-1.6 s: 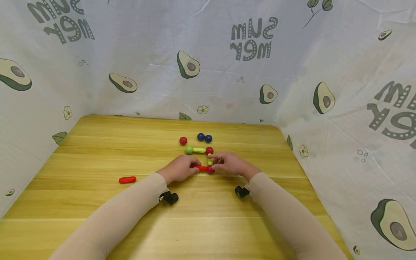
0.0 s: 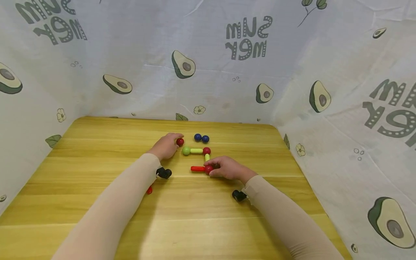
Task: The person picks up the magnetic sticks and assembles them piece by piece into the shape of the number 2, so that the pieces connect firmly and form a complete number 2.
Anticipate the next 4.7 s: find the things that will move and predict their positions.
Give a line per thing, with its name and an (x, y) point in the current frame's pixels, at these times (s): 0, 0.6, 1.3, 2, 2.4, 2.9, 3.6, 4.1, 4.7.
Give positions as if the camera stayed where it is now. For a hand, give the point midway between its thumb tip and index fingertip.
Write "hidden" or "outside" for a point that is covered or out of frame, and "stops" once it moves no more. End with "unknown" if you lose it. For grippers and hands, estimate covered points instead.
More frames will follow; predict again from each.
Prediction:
red magnetic ball: (180, 142) (175, 143) (168, 151) (175, 164) (179, 167) (184, 169) stops
left hand: (187, 141) (184, 143) (177, 151) (184, 165) (188, 167) (193, 169) stops

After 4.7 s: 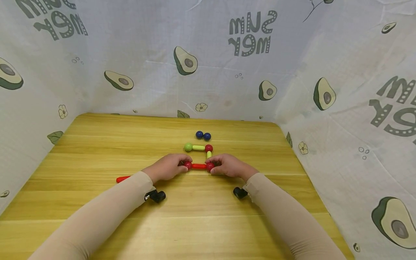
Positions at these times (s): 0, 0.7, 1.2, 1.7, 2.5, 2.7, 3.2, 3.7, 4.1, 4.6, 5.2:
magnetic stick and ball assembly: (209, 155) (209, 155) (209, 155) (209, 155) (209, 155) (209, 154) (206, 153) (203, 151) (201, 150) stops
red magnetic stick: (200, 166) (200, 166) (200, 166) (200, 166) (200, 166) (198, 166) (195, 165) (192, 163) (191, 161) stops
red magnetic ball: (188, 165) (188, 165) (187, 165) (187, 165) (187, 165) (187, 165) (184, 164) (181, 162) (179, 162) stops
red magnetic stick: (123, 178) (123, 178) (123, 178) (123, 178) (127, 179) (128, 177) (132, 172) (147, 168) (157, 167) (169, 168) (173, 169)
left hand: (197, 166) (197, 166) (187, 164) (162, 163) (136, 180) (137, 181) (142, 176) (157, 169) (167, 169) (178, 168) (182, 169)
right hand: (215, 168) (215, 168) (214, 168) (214, 168) (214, 168) (214, 168) (211, 166) (208, 164) (206, 164) stops

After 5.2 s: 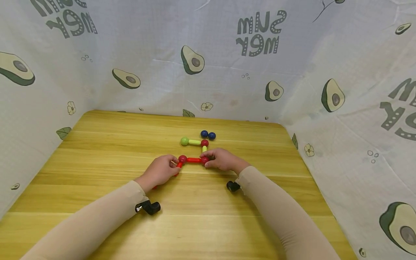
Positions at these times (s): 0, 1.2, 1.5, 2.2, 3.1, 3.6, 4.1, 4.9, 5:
red magnetic stick: (179, 168) (181, 169) (181, 169) (181, 169) (181, 169) (181, 169) (182, 170) (186, 171) (186, 171)

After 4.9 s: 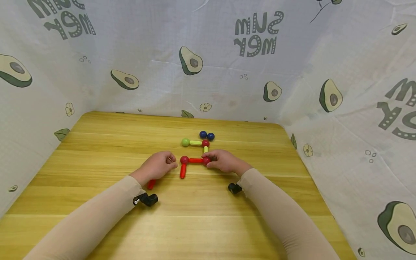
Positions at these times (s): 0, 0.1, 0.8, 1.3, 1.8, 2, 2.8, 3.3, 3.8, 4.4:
left hand: (184, 165) (185, 165) (188, 168) (188, 161) (195, 138) (200, 136) (211, 134) (210, 132) (212, 136) (210, 136)

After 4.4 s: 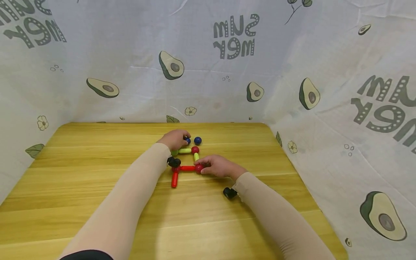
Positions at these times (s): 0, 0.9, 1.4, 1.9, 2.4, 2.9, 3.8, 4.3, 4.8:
blue magnetic ball: (187, 141) (175, 142) (160, 161) (157, 181) (159, 189) (164, 192) (168, 191) (170, 191) (172, 190)
left hand: (196, 140) (184, 142) (168, 161) (166, 181) (170, 190) (174, 194) (177, 192) (179, 191) (181, 192)
right hand: (204, 169) (203, 169) (203, 168) (203, 167) (191, 165) (180, 167) stops

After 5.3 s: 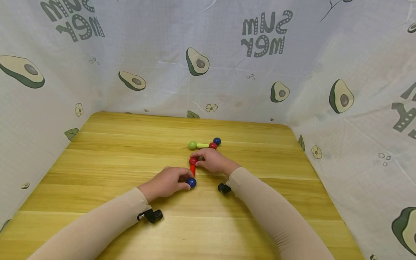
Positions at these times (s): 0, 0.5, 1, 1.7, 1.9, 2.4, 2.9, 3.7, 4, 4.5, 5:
red magnetic stick: hidden hidden hidden hidden hidden hidden hidden (140, 180) (150, 175) (186, 175) (201, 179)
left hand: (200, 185) (200, 185) (200, 186) (200, 185) (200, 185) (184, 179) (168, 176) (148, 184) (158, 179) (193, 178) (209, 183)
right hand: (200, 162) (200, 162) (202, 159) (220, 165) stops

